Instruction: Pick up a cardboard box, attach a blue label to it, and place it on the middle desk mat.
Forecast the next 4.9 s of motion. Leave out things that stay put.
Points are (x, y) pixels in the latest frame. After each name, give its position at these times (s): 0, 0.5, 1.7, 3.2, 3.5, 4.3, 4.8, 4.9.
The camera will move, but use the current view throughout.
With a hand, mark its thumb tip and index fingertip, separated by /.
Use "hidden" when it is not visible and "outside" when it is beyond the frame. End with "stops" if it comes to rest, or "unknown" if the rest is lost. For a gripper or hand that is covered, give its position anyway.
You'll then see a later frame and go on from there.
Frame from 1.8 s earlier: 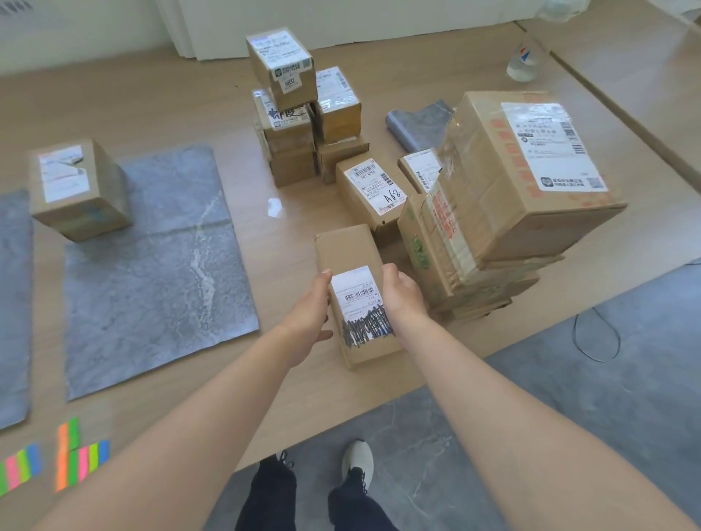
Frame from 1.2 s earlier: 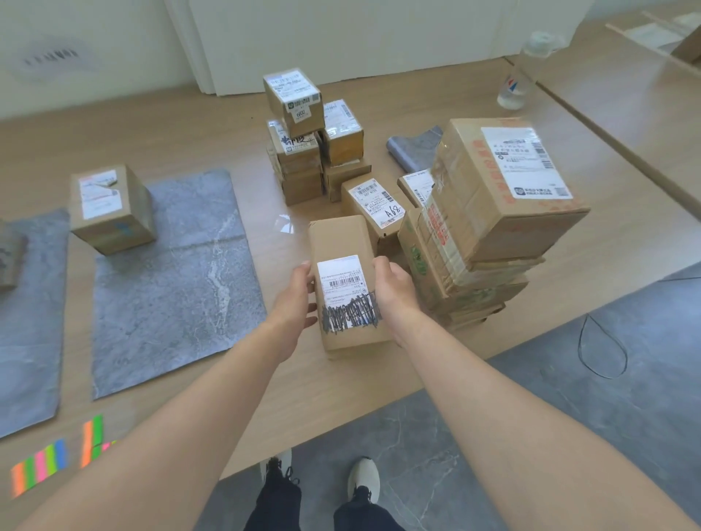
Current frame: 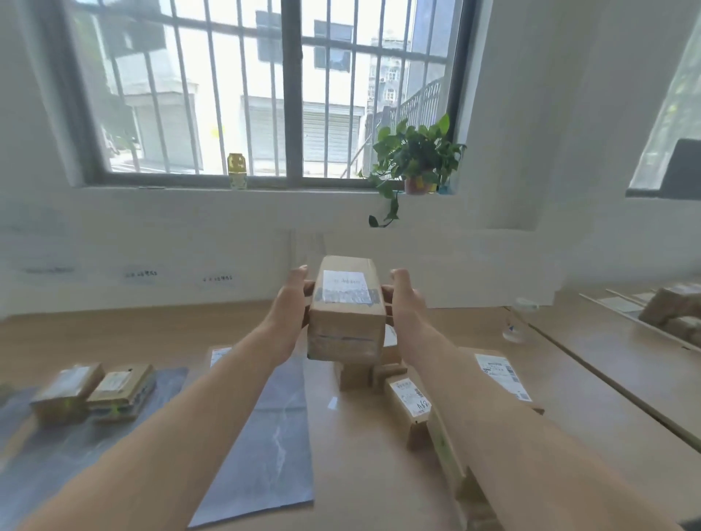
long cardboard box with scribbled shipping label: (346, 309) (272, 310) (0, 409) outside outside stops
left hand: (304, 270)/(335, 290) (209, 267)/(247, 290) outside outside outside outside outside (12, 525)/outside
right hand: (393, 276)/(375, 304) (300, 274)/(287, 300) (16, 373)/(22, 395) outside outside outside outside outside

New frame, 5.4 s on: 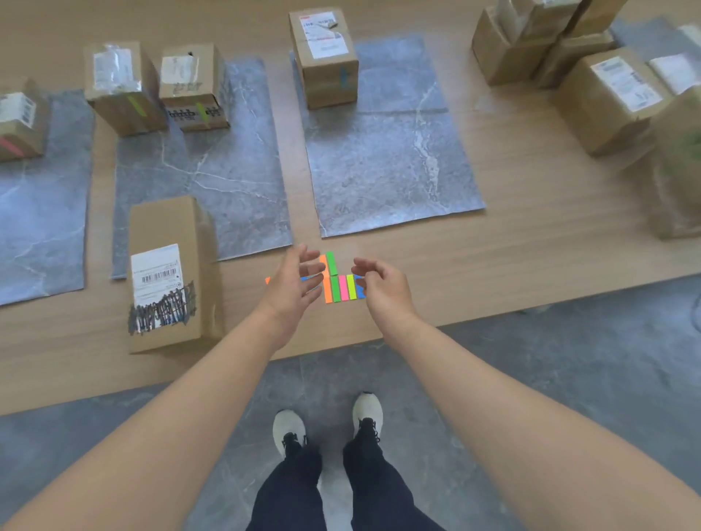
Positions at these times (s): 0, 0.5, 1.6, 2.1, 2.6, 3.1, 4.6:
blue sticky label: hidden hidden hidden hidden (303, 271) (303, 237) (191, 363)
left hand: (305, 246)/(323, 256) (319, 258)/(340, 268) (281, 270)/(296, 274) (282, 287)/(294, 284) (290, 305)/(304, 279) (296, 284)/(301, 275) (181, 363)/(184, 366)
right hand: (371, 280)/(352, 266) (377, 286)/(358, 270) (310, 284)/(300, 275) (307, 280)/(298, 275) (313, 269)/(296, 262) (318, 238)/(322, 232) (202, 347)/(180, 325)

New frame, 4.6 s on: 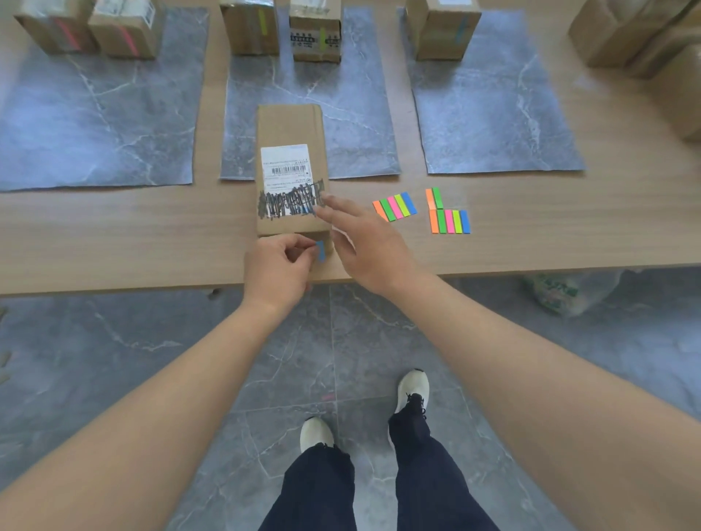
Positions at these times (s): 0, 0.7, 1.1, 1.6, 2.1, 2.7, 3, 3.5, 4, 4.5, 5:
long cardboard box with scribbled shipping label: (292, 173) (292, 173) (292, 173) (292, 173) (294, 181) (271, 59) outside outside outside (487, 41) (484, 69)
blue sticky label: (321, 251) hidden hidden (320, 242) (324, 241) (317, 154) outside outside (604, 37) hidden hidden
left hand: (314, 246)/(320, 248) (320, 239)/(322, 252) (315, 237)/(312, 255) (231, 245)/(243, 246) (238, 203)/(269, 200) (182, 69)/(232, 78) outside outside outside (465, 26)/(484, 34) (466, 64)/(482, 69)
right hand: (338, 233)/(318, 210) (326, 233)/(321, 222) (327, 232)/(322, 221) (327, 241)/(325, 226) (338, 195)/(331, 223) (331, 64)/(315, 115) outside outside outside (519, 57)/(506, 71) (506, 86)/(496, 100)

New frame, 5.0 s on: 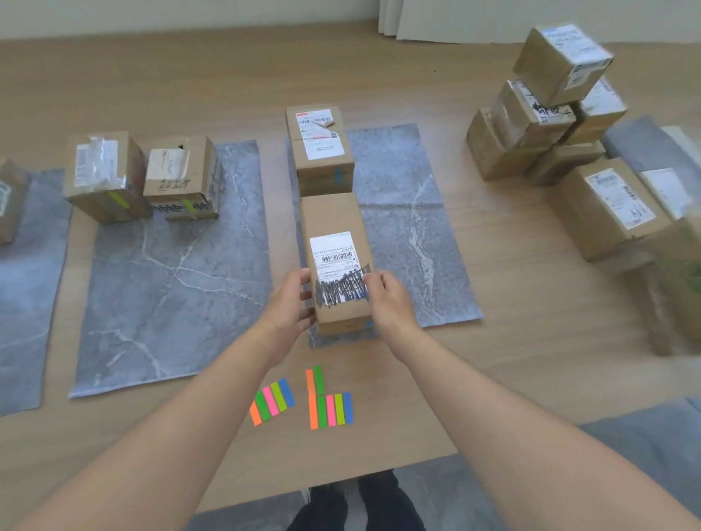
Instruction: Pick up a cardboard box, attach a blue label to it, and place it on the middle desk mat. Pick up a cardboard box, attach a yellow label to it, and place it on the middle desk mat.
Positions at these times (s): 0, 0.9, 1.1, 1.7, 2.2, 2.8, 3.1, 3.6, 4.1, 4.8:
left hand: (310, 275)/(328, 278) (259, 211)/(265, 210) (188, 161)/(211, 169) (23, 52)/(156, 100) outside/(588, 174) outside outside outside outside outside
right hand: (366, 276)/(361, 287) (349, 212)/(350, 234) (332, 168)/(345, 220) (311, 120)/(355, 247) outside unknown

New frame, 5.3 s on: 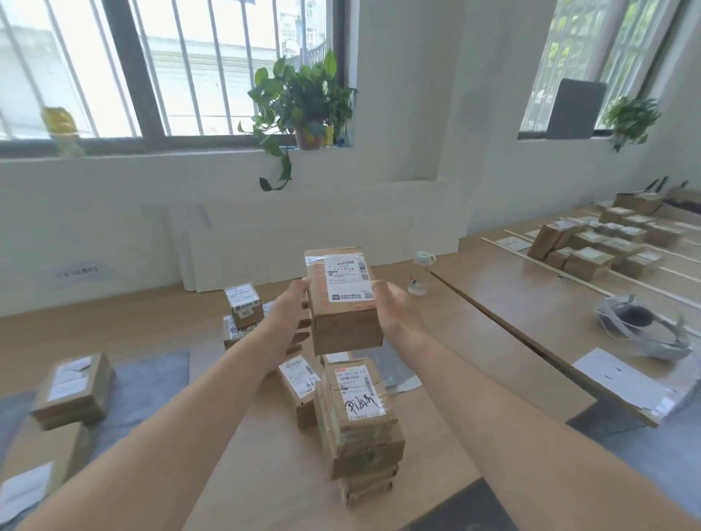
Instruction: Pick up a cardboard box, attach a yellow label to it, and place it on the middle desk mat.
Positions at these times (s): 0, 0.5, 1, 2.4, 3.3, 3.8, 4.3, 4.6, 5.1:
cardboard box with red print and white shipping label: (342, 298) (292, 299) (149, 352) outside outside outside outside outside outside
left hand: (305, 277)/(322, 294) (247, 284)/(275, 294) (64, 352)/(107, 353) outside outside outside outside outside outside
right hand: (376, 283)/(361, 300) (332, 285)/(324, 296) (188, 328)/(185, 342) outside outside outside outside outside outside

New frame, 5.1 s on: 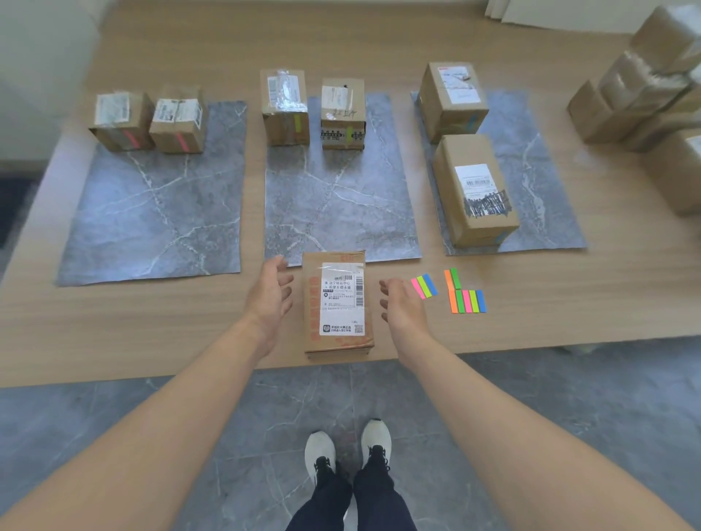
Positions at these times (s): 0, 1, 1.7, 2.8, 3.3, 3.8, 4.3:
yellow sticky label: hidden hidden (427, 283) (438, 246) (437, 247) (432, 271) (379, 338)
left hand: (282, 257)/(293, 263) (415, 240)/(430, 251) (427, 289)/(427, 291) (428, 271)/(428, 270) (438, 252)/(434, 253) (427, 264)/(428, 266) (371, 331)/(373, 334)
right hand: (387, 284)/(375, 290) (452, 264)/(442, 265) (438, 293)/(423, 280) (450, 250)/(448, 247) (447, 260)/(446, 252) (454, 271)/(447, 258) (411, 338)/(392, 312)

